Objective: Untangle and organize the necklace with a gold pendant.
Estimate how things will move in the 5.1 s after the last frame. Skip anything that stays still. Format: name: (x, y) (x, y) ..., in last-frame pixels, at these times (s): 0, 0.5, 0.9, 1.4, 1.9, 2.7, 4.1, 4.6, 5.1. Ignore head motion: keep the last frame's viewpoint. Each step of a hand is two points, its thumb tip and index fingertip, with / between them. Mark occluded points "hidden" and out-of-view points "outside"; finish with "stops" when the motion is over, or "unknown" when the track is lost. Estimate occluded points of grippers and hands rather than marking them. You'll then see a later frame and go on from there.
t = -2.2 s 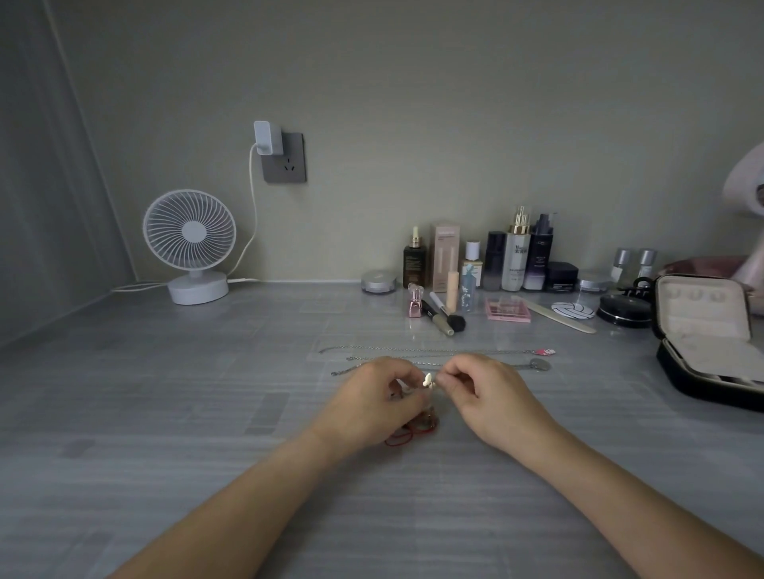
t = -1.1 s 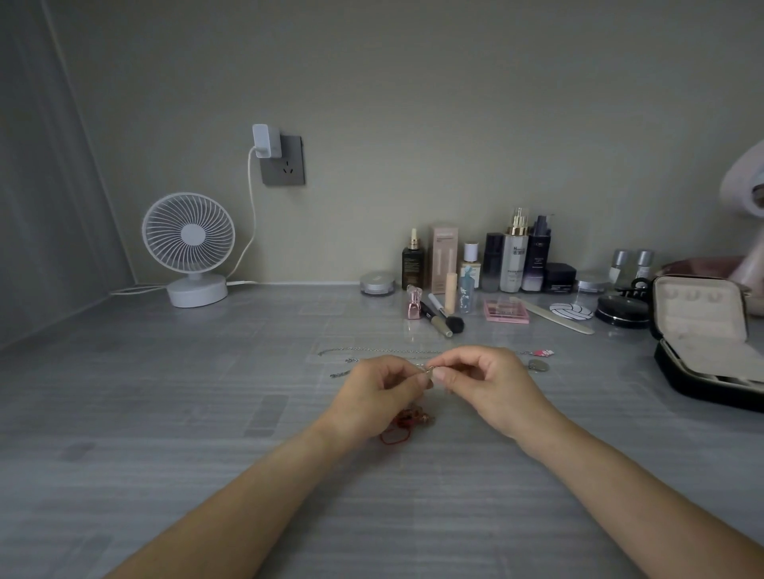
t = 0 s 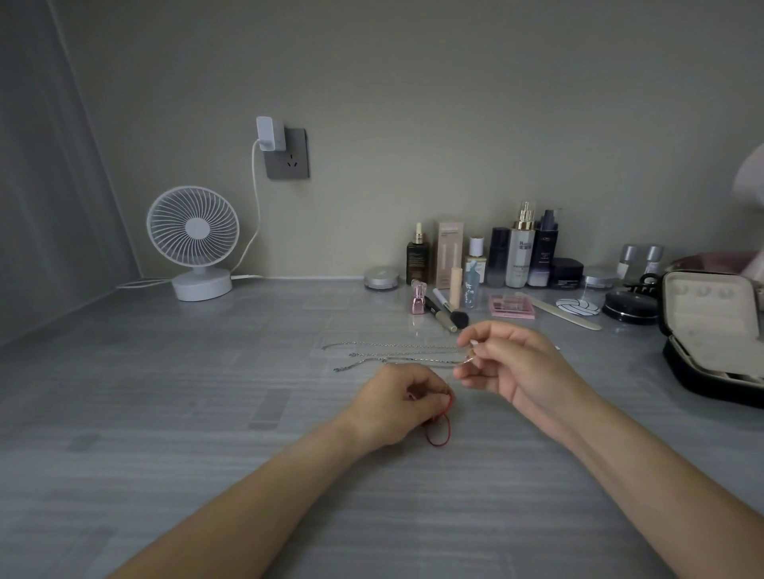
tangled red cord and gold pendant necklace: (439, 415) (426, 412) (427, 418) (432, 429) (419, 403) (419, 409) (447, 417) (448, 417) (440, 412)
left hand: (448, 397)/(453, 398) (437, 395)/(435, 391) (440, 408)/(428, 401) (444, 411)/(451, 399) (420, 366)/(422, 384) (427, 370)/(422, 389) (446, 407)/(437, 410) (442, 407)/(434, 410) (428, 410)/(430, 409)
right hand: (471, 351)/(457, 348) (476, 383)/(464, 382) (476, 359)/(471, 351) (472, 351)/(467, 345) (460, 386)/(458, 383) (445, 380)/(449, 388) (470, 338)/(459, 338) (467, 346)/(462, 326) (492, 328)/(490, 331)

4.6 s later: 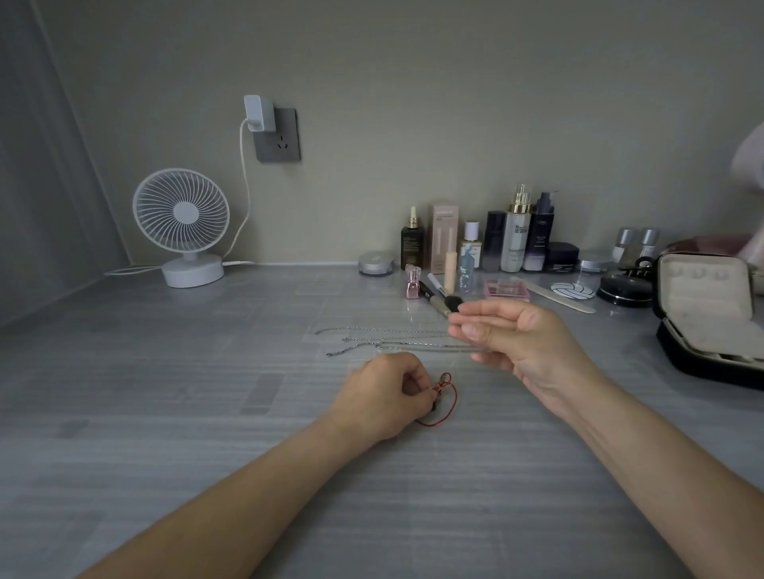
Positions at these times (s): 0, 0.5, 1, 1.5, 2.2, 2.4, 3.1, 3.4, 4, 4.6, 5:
tangled red cord and gold pendant necklace: (441, 399) (433, 394) (416, 396) (409, 395) (418, 391) (418, 388) (422, 384) (423, 387) (436, 381) (440, 385) (437, 397)
left hand: (436, 390)/(427, 393) (422, 392)/(423, 392) (406, 380)/(414, 387) (405, 367)/(418, 378) (431, 371)/(426, 375) (426, 368)/(425, 370) (427, 365)/(424, 364) (426, 364)/(426, 368) (417, 362)/(424, 353) (435, 360)/(429, 366) (429, 338)/(431, 374)
right hand: (460, 328)/(455, 308) (486, 310)/(484, 312) (485, 341)/(481, 336) (476, 375)/(494, 388) (440, 356)/(443, 369) (448, 354)/(446, 367) (446, 353)/(442, 359) (440, 356)/(439, 367) (446, 340)/(444, 349) (445, 346)/(444, 353) (418, 380)/(423, 362)

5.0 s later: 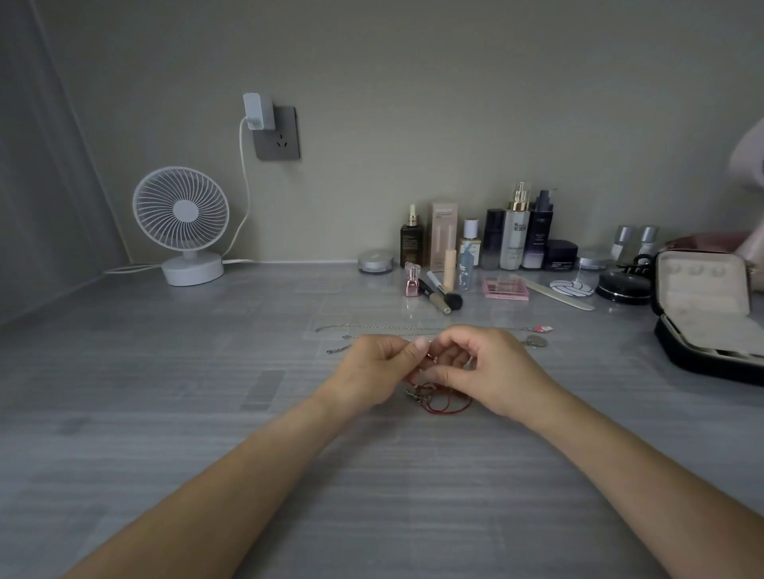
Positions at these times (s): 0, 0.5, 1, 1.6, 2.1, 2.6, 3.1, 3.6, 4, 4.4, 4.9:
tangled red cord and gold pendant necklace: (437, 393) (438, 386) (440, 387) (420, 372) (410, 393) (414, 405) (419, 406) (420, 394) stops
left hand: (429, 335)/(431, 370) (416, 326)/(419, 367) (446, 351)/(459, 349) (404, 313)/(416, 328) (421, 333)/(425, 348) (434, 370)/(439, 359) (435, 375)/(436, 366) (429, 362)/(427, 368) (421, 351)/(433, 352) (438, 364)/(437, 368) (433, 352)/(431, 361)
right hand: (418, 376)/(423, 358) (434, 345)/(433, 351) (457, 299)/(447, 312) (475, 291)/(464, 308) (476, 312)/(479, 327) (457, 379)/(444, 361) (441, 357)/(443, 361) (444, 353)/(449, 360) (445, 351)/(445, 357) (443, 346)/(445, 353) (438, 352)/(438, 360)

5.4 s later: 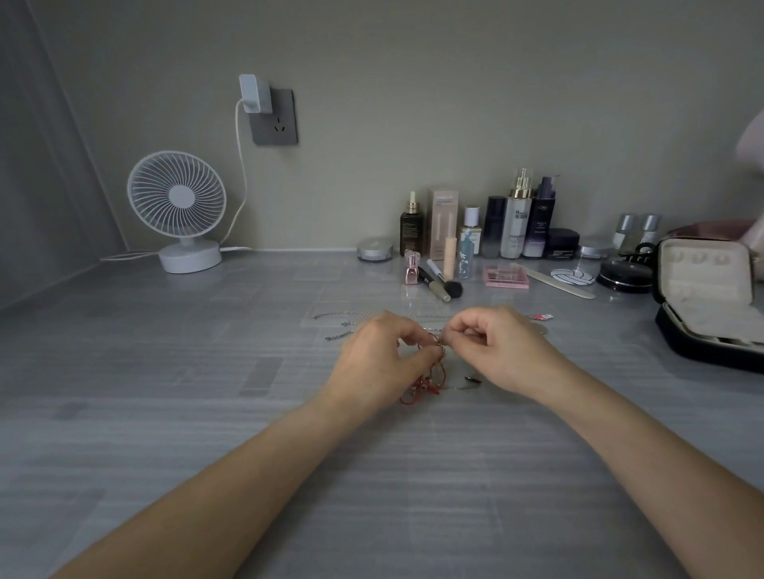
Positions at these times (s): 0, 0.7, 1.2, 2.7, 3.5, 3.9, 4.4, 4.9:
tangled red cord and gold pendant necklace: (426, 381) (424, 382) (424, 374) (425, 374) (434, 377) (418, 365) stops
left hand: (441, 345)/(438, 344) (430, 348)/(431, 356) (426, 337)/(424, 348) (427, 335)/(429, 352) (452, 343)/(448, 345) (415, 322)/(421, 337) (419, 332)/(422, 334) (408, 314)/(418, 325)
right hand: (441, 330)/(440, 344) (433, 348)/(427, 347) (443, 333)/(438, 333) (435, 340)/(434, 341) (446, 317)/(439, 329) (450, 318)/(453, 331) (461, 306)/(458, 317) (437, 328)/(438, 334)

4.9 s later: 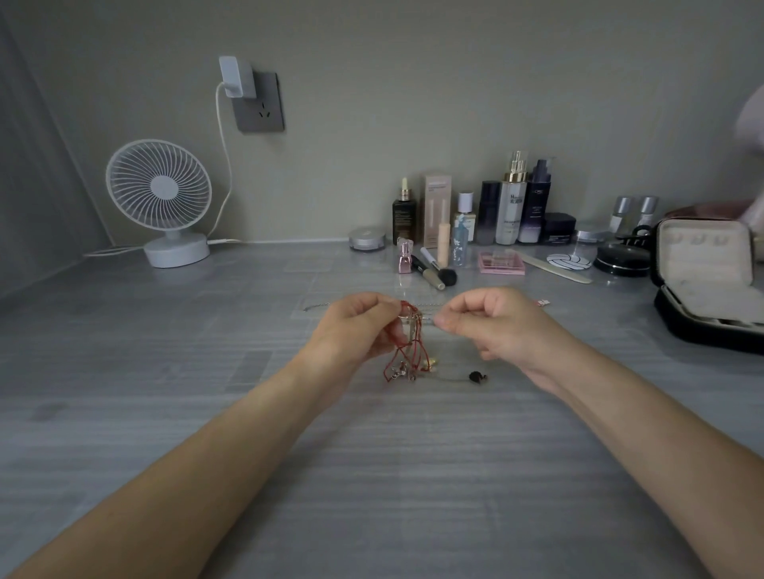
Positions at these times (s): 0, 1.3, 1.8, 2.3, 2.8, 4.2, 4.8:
tangled red cord and gold pendant necklace: (411, 352) (408, 364) (409, 367) (408, 369) (409, 364) (408, 360) (405, 351)
left hand: (400, 303)/(410, 314) (416, 320)/(417, 335) (421, 325)/(415, 343) (422, 327)/(419, 341) (415, 324)/(406, 343) (416, 313)/(419, 323) (400, 309)/(409, 321)
right hand: (430, 316)/(431, 322) (428, 327)/(432, 324) (421, 337)/(421, 337) (420, 341)/(422, 341) (434, 324)/(434, 329) (417, 326)/(409, 327) (422, 317)/(420, 325)

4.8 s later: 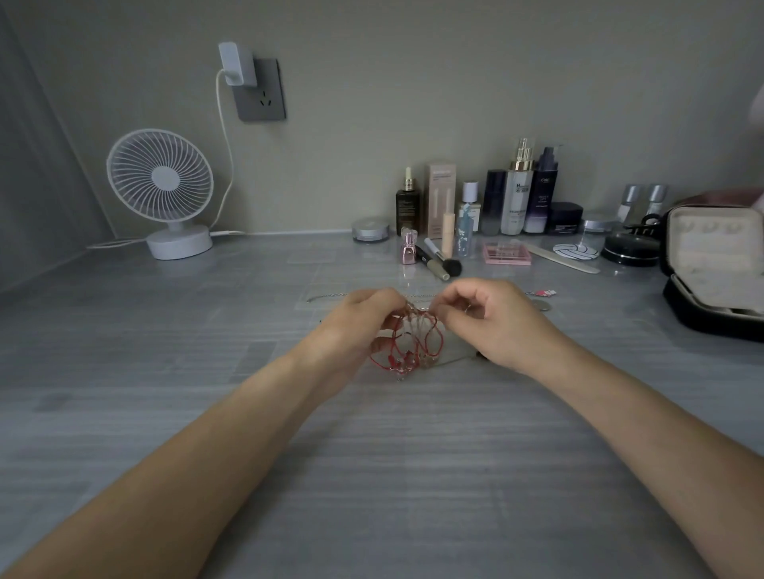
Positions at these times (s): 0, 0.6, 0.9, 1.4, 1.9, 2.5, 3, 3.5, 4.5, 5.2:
tangled red cord and gold pendant necklace: (411, 341) (406, 335) (406, 337) (426, 345) (415, 342) (420, 345) (422, 350) (417, 350) (426, 358) (413, 352)
left hand: (405, 299)/(414, 311) (371, 279)/(374, 283) (383, 291)/(379, 299) (439, 318)/(442, 323) (420, 292)/(424, 305) (429, 307)/(427, 321) (428, 313)/(431, 321) (420, 306)/(422, 313) (430, 335)/(433, 338) (417, 336)/(412, 333)
right hand: (428, 306)/(426, 314) (439, 304)/(435, 308) (442, 305)/(440, 313) (433, 297)/(431, 304) (431, 310)/(434, 319) (428, 317)/(435, 324) (426, 318)/(425, 322) (424, 329)/(427, 330) (443, 276)/(441, 280) (488, 274)/(490, 293)

